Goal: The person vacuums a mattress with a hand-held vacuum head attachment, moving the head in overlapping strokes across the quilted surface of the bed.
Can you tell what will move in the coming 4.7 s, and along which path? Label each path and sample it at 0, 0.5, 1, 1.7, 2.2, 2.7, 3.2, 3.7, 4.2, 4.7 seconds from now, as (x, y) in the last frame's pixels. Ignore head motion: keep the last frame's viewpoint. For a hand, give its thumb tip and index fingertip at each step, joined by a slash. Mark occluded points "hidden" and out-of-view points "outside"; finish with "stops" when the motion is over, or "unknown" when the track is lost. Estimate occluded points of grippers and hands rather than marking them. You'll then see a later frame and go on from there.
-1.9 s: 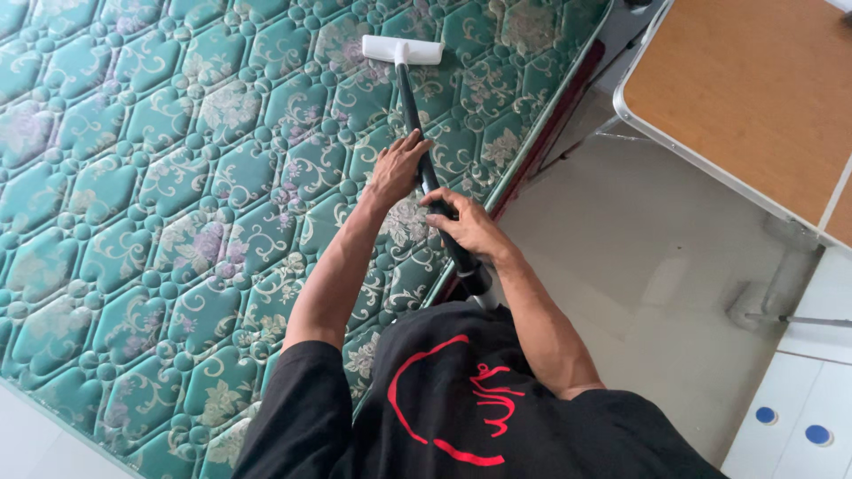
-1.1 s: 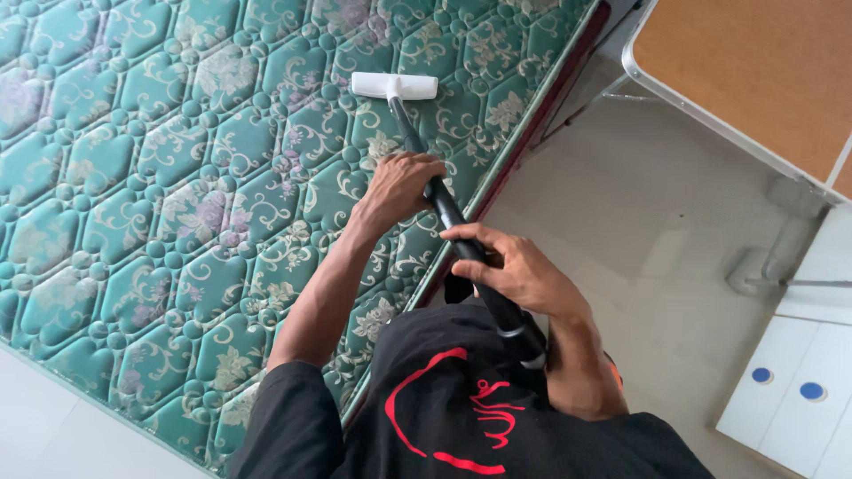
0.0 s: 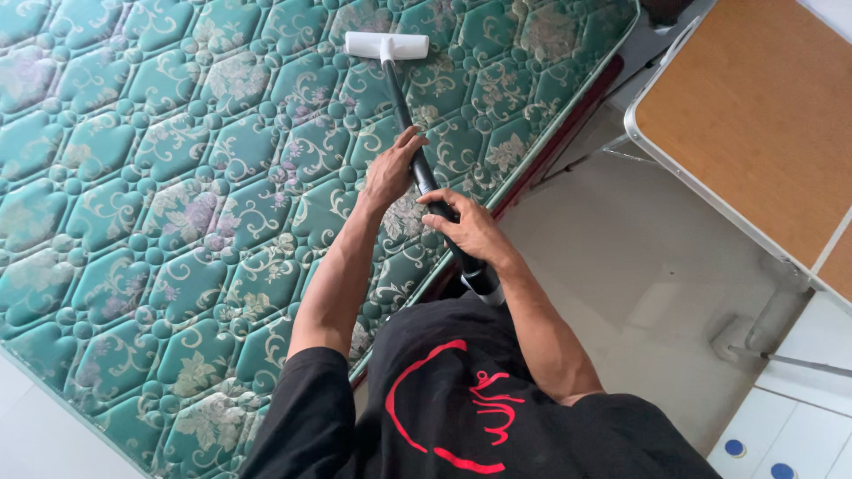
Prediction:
vacuum wand with white head and black handle: (417, 154) (422, 214) (406, 230) (395, 154) (396, 202) (411, 266) (417, 246) (414, 247) (454, 324) (452, 327)
left hand: (415, 163)/(431, 135) (417, 218)/(431, 195) (401, 239)/(417, 210) (397, 163)/(404, 139) (400, 206)/(406, 184) (414, 258)/(417, 251) (414, 243)/(422, 225) (409, 238)/(416, 216) (448, 292)/(443, 285) (439, 304)/(441, 293)
right hand: (416, 216)/(416, 196) (430, 290)/(431, 263) (412, 323)/(414, 284) (408, 228)/(403, 197) (414, 278)/(411, 252) (432, 362)/(437, 329) (444, 322)/(440, 295) (429, 316)/(426, 293) (494, 406)/(476, 367) (502, 412)/(479, 374)

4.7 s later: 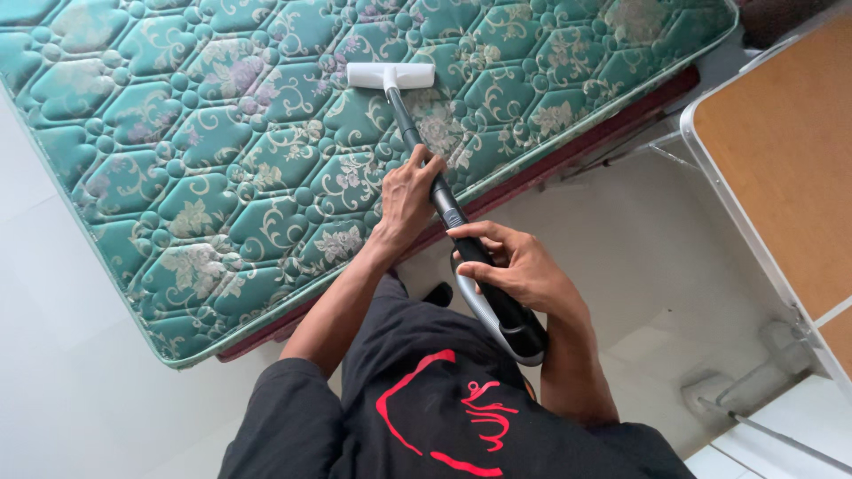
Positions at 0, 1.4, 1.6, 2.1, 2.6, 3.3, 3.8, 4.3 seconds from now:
vacuum wand with white head and black handle: (441, 193) (401, 134) (412, 172) (414, 194) (346, 121) (331, 112) (367, 188) (346, 167)
left hand: (436, 183)/(441, 168) (404, 137)/(406, 117) (415, 173)/(415, 153) (413, 192)/(414, 171) (349, 120)/(356, 109) (333, 103)/(339, 94) (365, 187)/(363, 167) (343, 163)/(346, 147)
right hand: (461, 270)/(451, 233) (420, 199)/(415, 177) (439, 245)/(434, 220) (447, 272)/(442, 240) (364, 190)/(361, 167) (349, 173)/(347, 147) (403, 252)/(391, 223) (374, 232)/(363, 202)

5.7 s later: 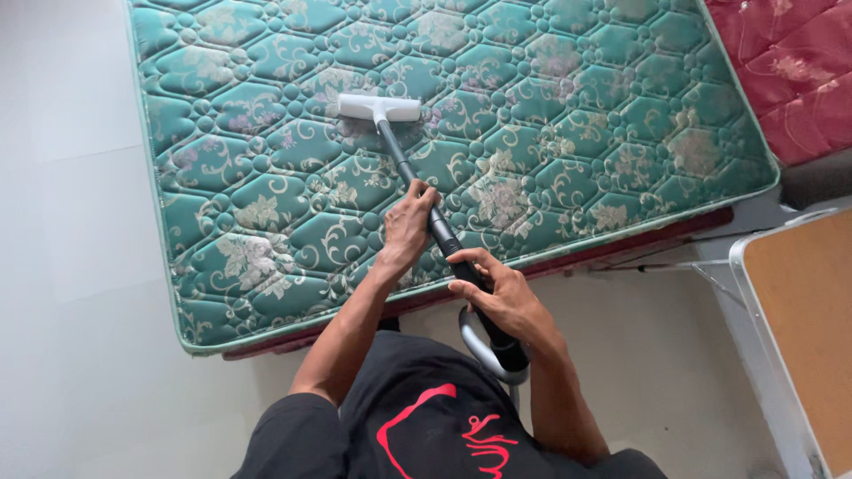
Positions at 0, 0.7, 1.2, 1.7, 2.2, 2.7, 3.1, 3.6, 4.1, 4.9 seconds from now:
vacuum wand with white head and black handle: (435, 220) (424, 246) (393, 167) (385, 156) (403, 242) (411, 257) (372, 187) (329, 141) (365, 207) (362, 272)
left hand: (428, 217)/(435, 201) (422, 238)/(428, 226) (393, 166)/(402, 152) (384, 160)/(396, 144) (402, 237)/(409, 223) (404, 248)/(411, 234) (373, 190)/(380, 175) (338, 151)/(348, 127) (363, 207)/(370, 191) (363, 269)/(369, 251)
right hand: (452, 286)/(452, 261) (443, 320)/(439, 295) (400, 225)/(401, 206) (393, 224)/(398, 204) (423, 318)/(422, 291) (432, 338)/(429, 310) (393, 253)/(391, 234) (342, 206)/(340, 187) (386, 275)/(384, 252) (387, 335)/(380, 293)

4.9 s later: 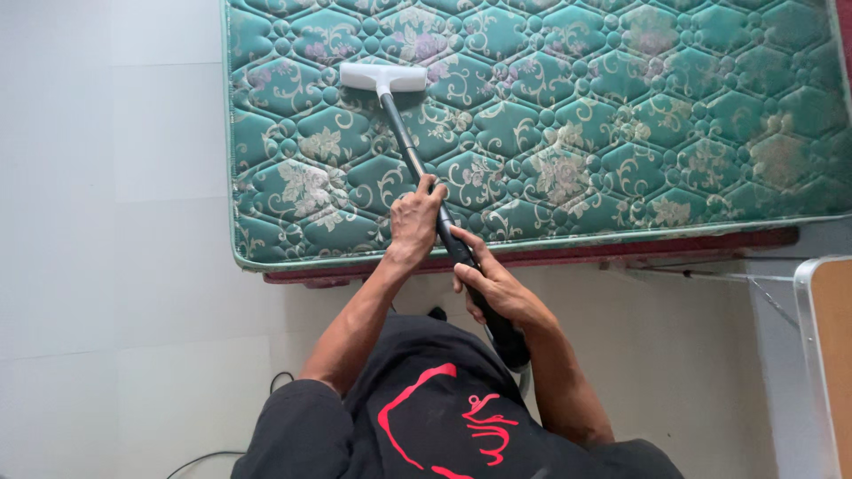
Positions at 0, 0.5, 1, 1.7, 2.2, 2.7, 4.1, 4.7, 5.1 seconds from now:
vacuum wand with white head and black handle: (435, 209) (385, 129) (361, 101) (376, 243) (362, 228) (317, 131) (293, 251) (285, 203) (259, 134)
left hand: (431, 209)/(441, 192) (387, 143)/(396, 127) (364, 113)/(374, 92) (385, 204)/(379, 197) (375, 191)/(367, 186) (335, 130)/(334, 118) (320, 228)/(310, 216) (307, 193)/(302, 177) (273, 135)/(282, 119)
right hand: (457, 270)/(453, 231) (390, 183)/(393, 152) (356, 143)/(360, 112) (387, 300)/(369, 242) (370, 286)/(355, 232) (310, 184)/(309, 160) (275, 343)/(277, 282) (272, 271)/(276, 237) (234, 192)/(241, 166)

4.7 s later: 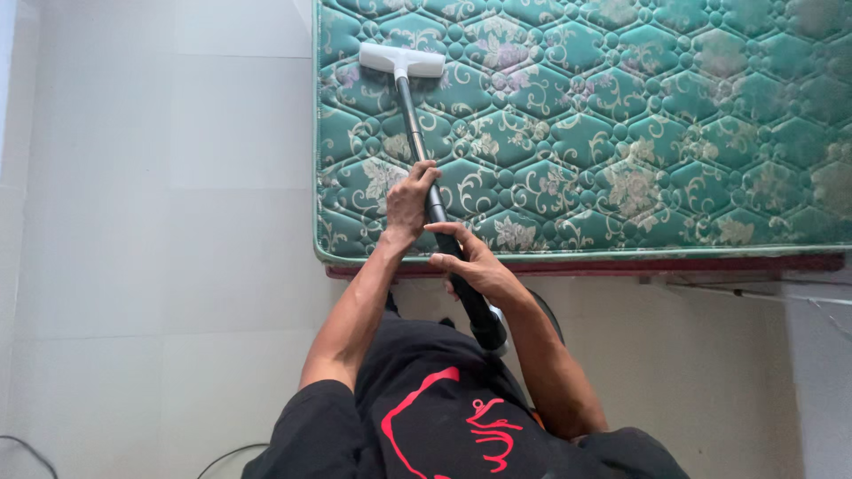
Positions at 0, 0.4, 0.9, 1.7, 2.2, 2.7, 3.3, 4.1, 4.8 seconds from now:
vacuum wand with white head and black handle: (433, 196) (402, 128) (375, 104) (379, 229) (375, 259) (331, 185) (263, 75) (230, 180) (198, 224)
left hand: (441, 187)/(440, 172) (402, 129)/(413, 114) (377, 111)/(389, 94) (380, 222)/(392, 204) (375, 243)/(384, 226) (338, 182)/(348, 162) (285, 88)/(293, 62) (250, 178)/(261, 157) (224, 215)/(235, 198)
right hand: (433, 260)/(429, 228) (393, 182)/(394, 158) (356, 153)/(358, 127) (378, 303)/(373, 268) (367, 336)/(358, 297) (317, 241)/(317, 214) (223, 99)/(238, 77) (187, 233)/(206, 201) (147, 284)/(172, 249)

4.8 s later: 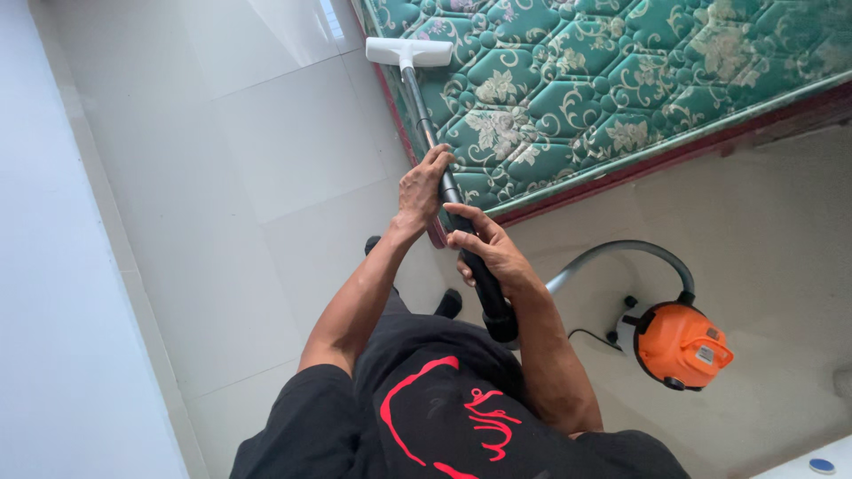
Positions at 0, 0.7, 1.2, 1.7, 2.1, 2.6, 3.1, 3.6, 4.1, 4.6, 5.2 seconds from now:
vacuum wand with white head and black handle: (447, 184) (371, 76) (348, 9) outside outside outside outside (350, 8) outside outside outside
left hand: (445, 177)/(453, 156) (378, 82)/(386, 62) (356, 25)/(366, 8) outside outside outside outside (354, 19)/outside outside outside outside
right hand: (453, 238)/(447, 207) (359, 118)/(362, 97) (330, 44)/(332, 29) outside outside outside outside (342, 55)/(342, 41) outside outside outside

